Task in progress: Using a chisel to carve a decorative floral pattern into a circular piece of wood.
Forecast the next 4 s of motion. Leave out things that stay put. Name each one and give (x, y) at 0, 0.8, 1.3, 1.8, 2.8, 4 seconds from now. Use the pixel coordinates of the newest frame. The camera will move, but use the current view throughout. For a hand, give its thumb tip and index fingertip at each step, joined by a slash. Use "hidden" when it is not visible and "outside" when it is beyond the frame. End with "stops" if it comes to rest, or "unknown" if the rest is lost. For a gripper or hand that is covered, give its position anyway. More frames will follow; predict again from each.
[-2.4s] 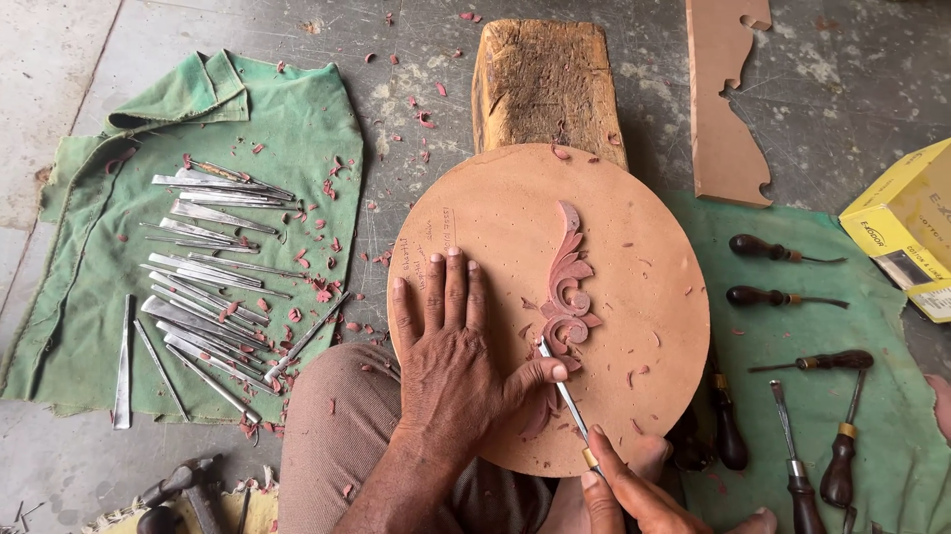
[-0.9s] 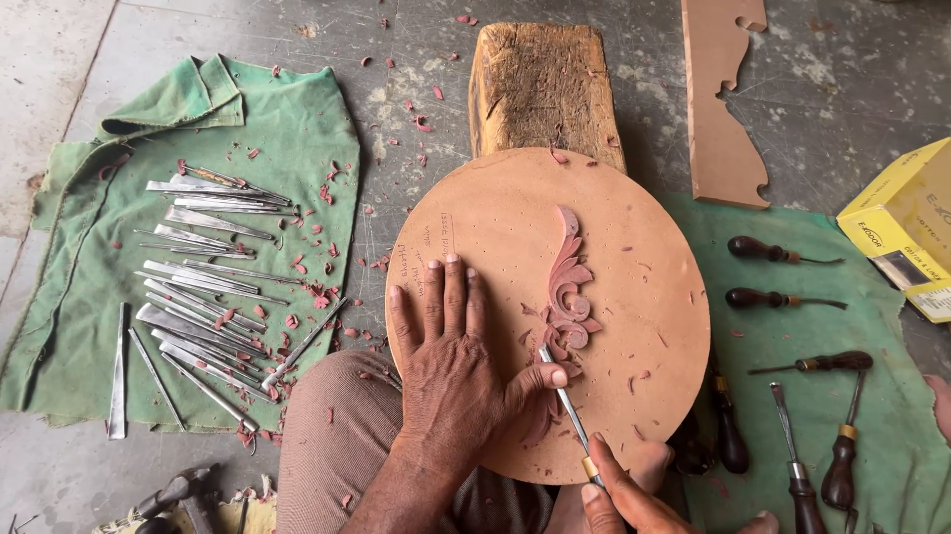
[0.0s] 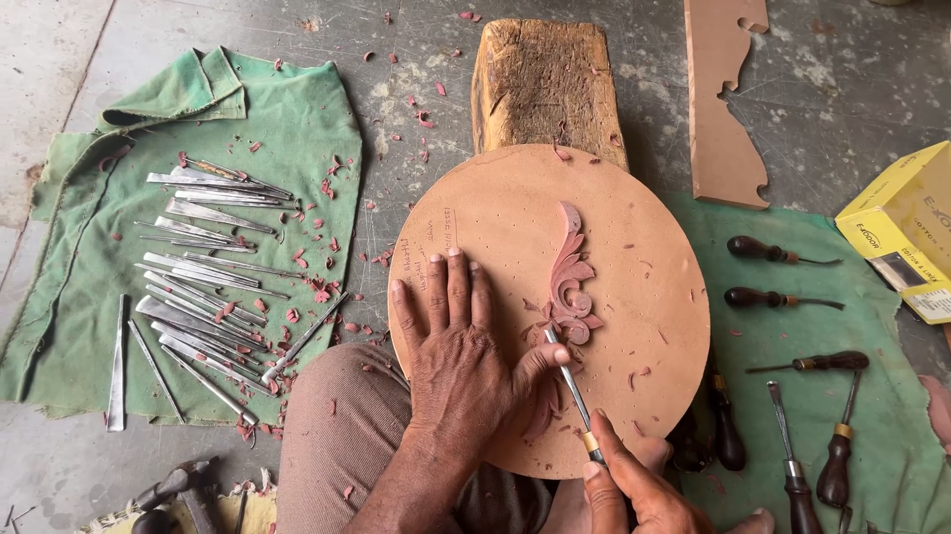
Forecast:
carving chisel with brass ferrule: (576, 398) (572, 406) (570, 412) (573, 412) (573, 409) (587, 423)
left hand: (570, 358)/(463, 264) (570, 423)/(448, 269) (566, 391)/(453, 268) (568, 383)/(459, 267) (566, 375)/(456, 268) (548, 385)/(453, 239)

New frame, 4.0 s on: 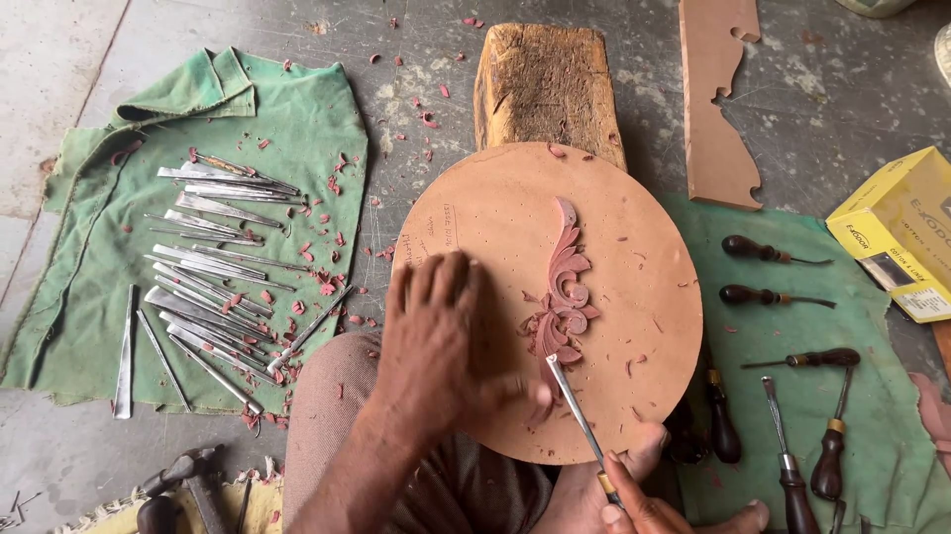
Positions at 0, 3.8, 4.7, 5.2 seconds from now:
round wooden board with floral carving: (547, 303) (496, 337) (499, 347) (483, 348)
carving chisel with brass ferrule: (584, 426) (562, 422) (600, 438) (566, 434)
left hand: (548, 380)/(459, 240) (555, 379)/(434, 291) (491, 323)/(402, 239) (454, 321)/(367, 244)
right hand: (625, 506)/(633, 470) (593, 499)/(596, 465) (643, 519)/(636, 476) (644, 425)/(750, 505)

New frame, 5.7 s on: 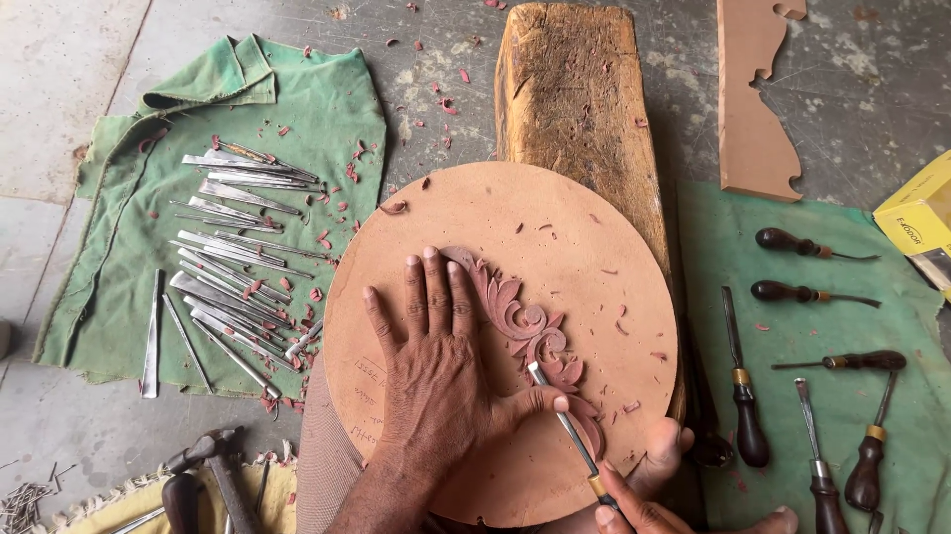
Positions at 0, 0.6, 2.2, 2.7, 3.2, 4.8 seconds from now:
left hand: (570, 407)/(445, 265) (568, 398)/(445, 269) (556, 372)/(444, 270) (560, 398)/(444, 269) (560, 381)/(444, 273) (569, 404)/(450, 272)
right hand: (674, 444)/(764, 505) (632, 504)/(638, 461) unknown

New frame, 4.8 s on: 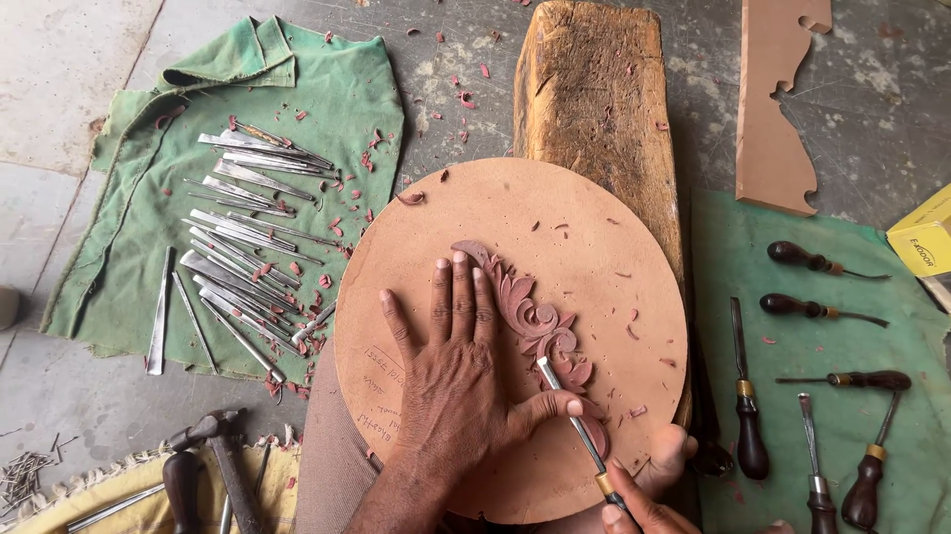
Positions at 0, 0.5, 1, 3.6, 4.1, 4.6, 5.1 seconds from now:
carving chisel with brass ferrule: hidden hidden (582, 417) hidden (593, 411) (642, 403) hidden
left hand: (582, 410)/(470, 268) (579, 399)/(469, 266) (579, 389)/(470, 267) (579, 388)/(479, 268) (578, 373)/(480, 267) (562, 368)/(471, 268) (585, 395)/(483, 272)

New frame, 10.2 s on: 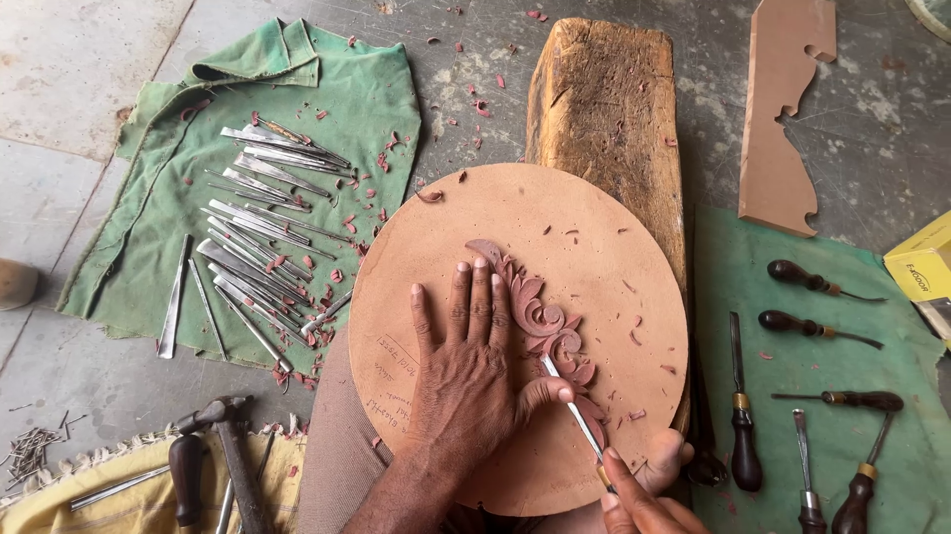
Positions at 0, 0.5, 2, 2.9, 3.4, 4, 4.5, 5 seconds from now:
round wooden board with floral carving: (519, 340) (519, 338) (528, 344) (536, 351) (545, 342) (546, 326) (508, 339) (520, 366)
carving chisel with brass ferrule: (582, 424) (588, 422) (597, 444) hidden hidden (633, 459) (590, 447) (596, 444)
left hand: (578, 393)/(491, 277) (576, 390)/(492, 273) (588, 414)/(497, 293) (597, 439)/(506, 322) (530, 423)/(513, 395) (463, 377)/(356, 334) (418, 233)/(424, 192) (532, 372)/(437, 229)
right hand: (614, 502)/(617, 464) (621, 491)/(627, 449) (636, 523)/(630, 479) unknown

